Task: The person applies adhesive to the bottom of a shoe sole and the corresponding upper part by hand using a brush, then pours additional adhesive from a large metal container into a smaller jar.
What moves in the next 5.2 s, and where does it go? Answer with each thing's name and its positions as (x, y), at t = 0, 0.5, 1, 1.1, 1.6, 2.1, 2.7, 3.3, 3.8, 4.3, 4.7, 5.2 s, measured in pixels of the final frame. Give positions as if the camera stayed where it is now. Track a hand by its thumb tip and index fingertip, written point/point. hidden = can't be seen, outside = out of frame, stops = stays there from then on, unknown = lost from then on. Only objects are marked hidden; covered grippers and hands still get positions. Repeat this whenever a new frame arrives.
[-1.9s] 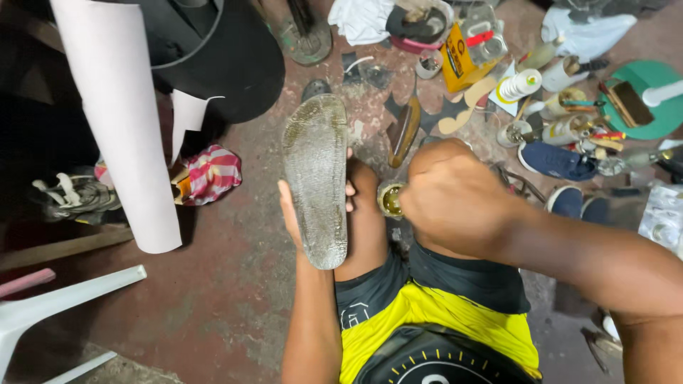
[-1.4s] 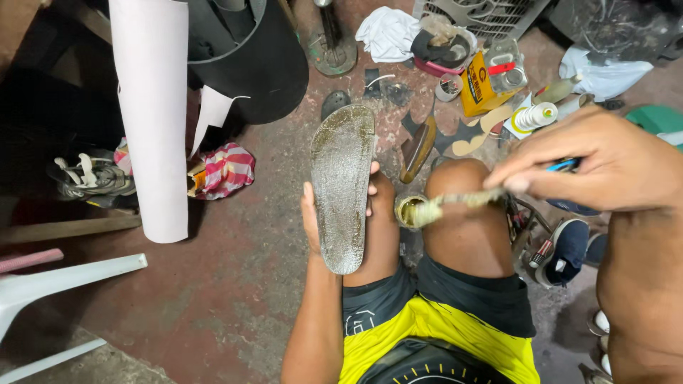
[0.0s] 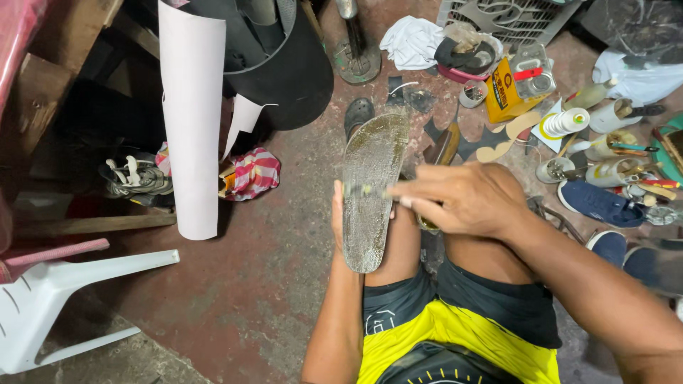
glue-crusted toothbrush: (386, 193) (419, 201) (408, 191) (406, 189) (396, 180) (397, 161) (391, 284) (433, 253) (472, 225) (401, 238) (394, 241) (457, 99)
left hand: (334, 181)/(378, 181) (335, 186)/(381, 187) (338, 190)/(390, 185) (336, 189)/(390, 187) (337, 187)/(384, 184) (338, 184)/(386, 182) (330, 180)/(378, 173) (331, 184)/(382, 179) (329, 183)/(381, 181) (325, 182)/(370, 173) (331, 187)/(374, 178) (324, 193)/(365, 182)
right hand: (413, 198)/(395, 183) (437, 209)/(421, 195) (454, 238)/(465, 233) (456, 231)/(471, 224) (423, 197)/(406, 175) (415, 183)/(399, 161) (410, 273)/(390, 264) (452, 224)/(464, 224) (493, 225)/(474, 213) (428, 255)/(408, 235) (418, 249)/(400, 230) (477, 140)/(474, 114)

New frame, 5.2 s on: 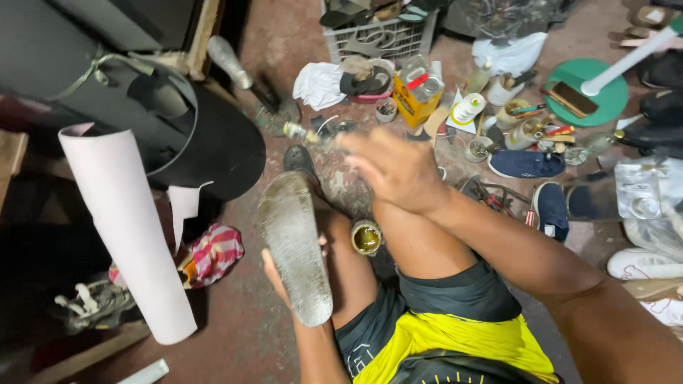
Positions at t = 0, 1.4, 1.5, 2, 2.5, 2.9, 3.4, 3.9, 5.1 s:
gray shoe sole: (296, 247) (216, 238) (258, 224) (349, 216) (347, 169) (347, 169) (347, 169) (347, 161) hidden
glue-crusted toothbrush: (326, 140) (327, 93) (382, 69) (459, 86) (442, 88) (432, 109) (490, 86) (496, 99) (368, 98)
small glass glue jar: (366, 238) (351, 138) (380, 123) (437, 126) (430, 129) (415, 135) (448, 117) (457, 137) (373, 149)
left hand: (260, 251)/(296, 226) (181, 264)/(204, 221) (221, 242)/(246, 205) (321, 217)/(347, 202) (337, 211)/(346, 213) (336, 195)/(349, 203) (338, 199)/(332, 201) (358, 197)/(336, 188) (381, 192)/(372, 130)
right hand: (357, 167)/(344, 148) (357, 169)/(357, 124) (380, 150)/(388, 101) (440, 137)/(446, 107) (436, 147)/(444, 116) (420, 155)/(420, 116) (451, 139)/(458, 93) (464, 144)/(488, 116) (371, 167)/(388, 132)

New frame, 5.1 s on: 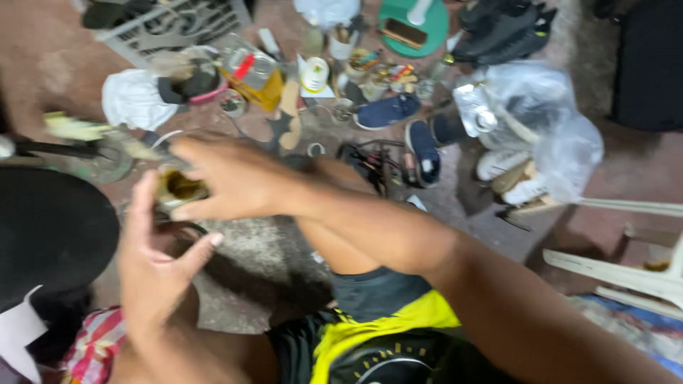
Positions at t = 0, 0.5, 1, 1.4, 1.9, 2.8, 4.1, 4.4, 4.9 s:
glue-crusted toothbrush: (123, 141) hidden hidden hidden (433, 133) hidden (533, 164) (503, 160) (460, 155)
small glass glue jar: (179, 190) (174, 223) (183, 237) (185, 229) (165, 263) (136, 291) (238, 296) (232, 305) (232, 305)
large silver metal can: (466, 113) (466, 113) (466, 113) (466, 113) (466, 113) (466, 102) (404, 239) (399, 257) (374, 231)
left hand: (211, 236)/(157, 174) (198, 237)/(146, 204) (211, 243)/(155, 213) (213, 239)/(159, 209) (203, 261)/(132, 245) (173, 284)/(102, 273) (278, 300)/(209, 268) (381, 337)/(283, 251) (384, 318)/(272, 244)
right hand: (182, 217)/(182, 165) (300, 106)/(289, 128) (359, 196)/(349, 196) (342, 190)/(331, 189) (411, 158)/(426, 153) (465, 120)/(498, 104) (450, 262)/(486, 180) (457, 274)/(475, 193) (429, 295)/(400, 159)

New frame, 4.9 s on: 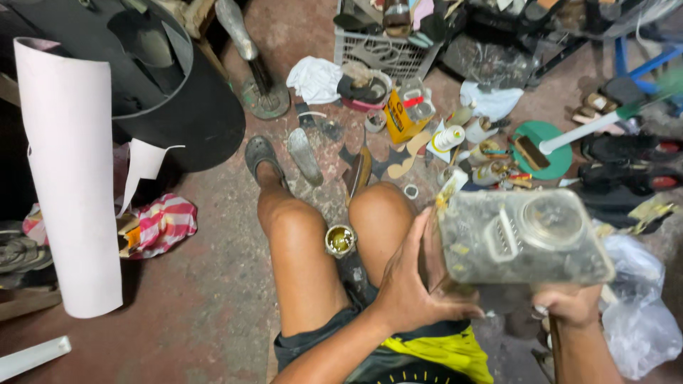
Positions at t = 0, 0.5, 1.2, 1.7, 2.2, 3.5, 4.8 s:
glue-crusted toothbrush: (635, 220) (506, 191) (444, 172) (435, 168) (398, 160) (361, 173) (347, 185)
large silver metal can: (518, 245) (433, 234) (402, 237) (415, 239) (398, 232) (382, 227) (378, 229)
small rolled stopper plug: (451, 187) (451, 187) (285, 214) (290, 212) stops
left hand: (476, 321)/(422, 214) (344, 228)/(349, 203) (267, 214)/(277, 206) (272, 213)/(284, 193) (271, 218)/(278, 195) (277, 216)/(281, 192) (277, 214)/(282, 192)
right hand: (553, 307)/(559, 212) (492, 266)/(496, 205) (443, 247)/(439, 188) (448, 245)/(443, 182) (433, 237)/(421, 174) (412, 240)/(388, 176) (406, 248)/(385, 185)

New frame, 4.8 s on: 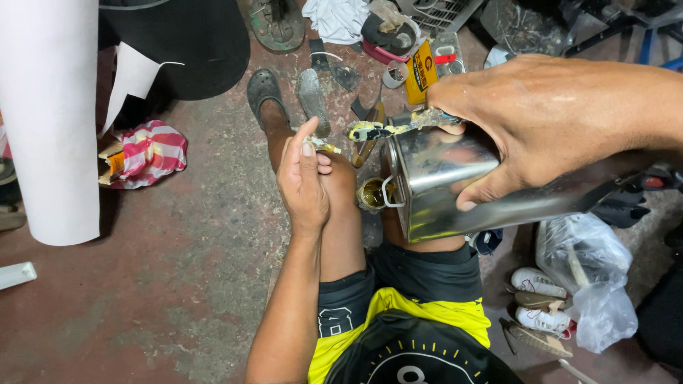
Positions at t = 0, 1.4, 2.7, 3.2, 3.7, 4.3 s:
glue-crusted toothbrush: (411, 123) (547, 134) (511, 132) (681, 203) (577, 287) (579, 262)
small glass glue jar: (372, 194) (372, 194) (372, 194) (351, 185) (331, 179) (319, 176)
large silver metal can: (491, 176) (474, 193) (459, 195) (570, 215) (537, 274) (552, 242)
small rolled stopper plug: (323, 145) (378, 193) (370, 201) stops
left hand: (308, 144)/(315, 121) (367, 197)/(371, 176) (379, 216)/(359, 175) (359, 205)/(338, 164) (330, 193)/(317, 161) (319, 191)/(308, 162)
right hand: (466, 208)/(456, 132) (526, 226)/(530, 159) (506, 232)/(482, 133) (588, 258)/(624, 210) (532, 284)/(563, 286) (536, 252)/(562, 264)

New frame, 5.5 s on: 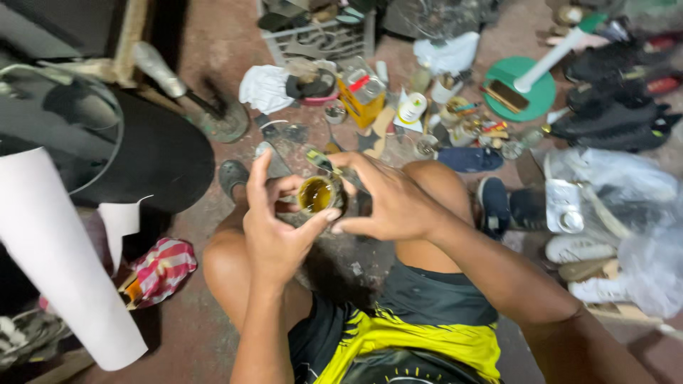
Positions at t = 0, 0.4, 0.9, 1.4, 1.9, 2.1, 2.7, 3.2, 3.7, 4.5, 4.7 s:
glue-crusted toothbrush: (333, 170) (377, 110) (384, 89) (383, 98) (364, 99) (353, 93) (266, 233) (262, 250) (312, 234) (301, 256) (280, 265)
small glass glue jar: (320, 195) (339, 145) (349, 120) (355, 128) (334, 136) (320, 137) (280, 241) (272, 258) stops
tan sandal upper with brown straps: (328, 167) (328, 167) (328, 167) (325, 172) (281, 125) (210, 121) (164, 310) (193, 311) (184, 312) (176, 319) (179, 313)
left hand: (334, 211)/(265, 154) (233, 177)/(240, 168) (291, 200)/(299, 200) (318, 181)/(308, 178) (271, 153)/(259, 141) (201, 155)/(203, 134) (152, 324)/(164, 286) (176, 320)/(185, 288) (167, 327)/(179, 291) (156, 347)/(179, 306) (156, 347)/(181, 304)
right hand: (347, 225)/(342, 161) (340, 172)/(368, 139) (354, 145)/(379, 114) (355, 153)/(375, 120) (334, 163)/(356, 125) (322, 162)/(349, 125) (299, 256)/(271, 224) (288, 265)/(269, 244) (334, 242)/(326, 231) (337, 278)/(323, 259) (319, 294)/(296, 271)

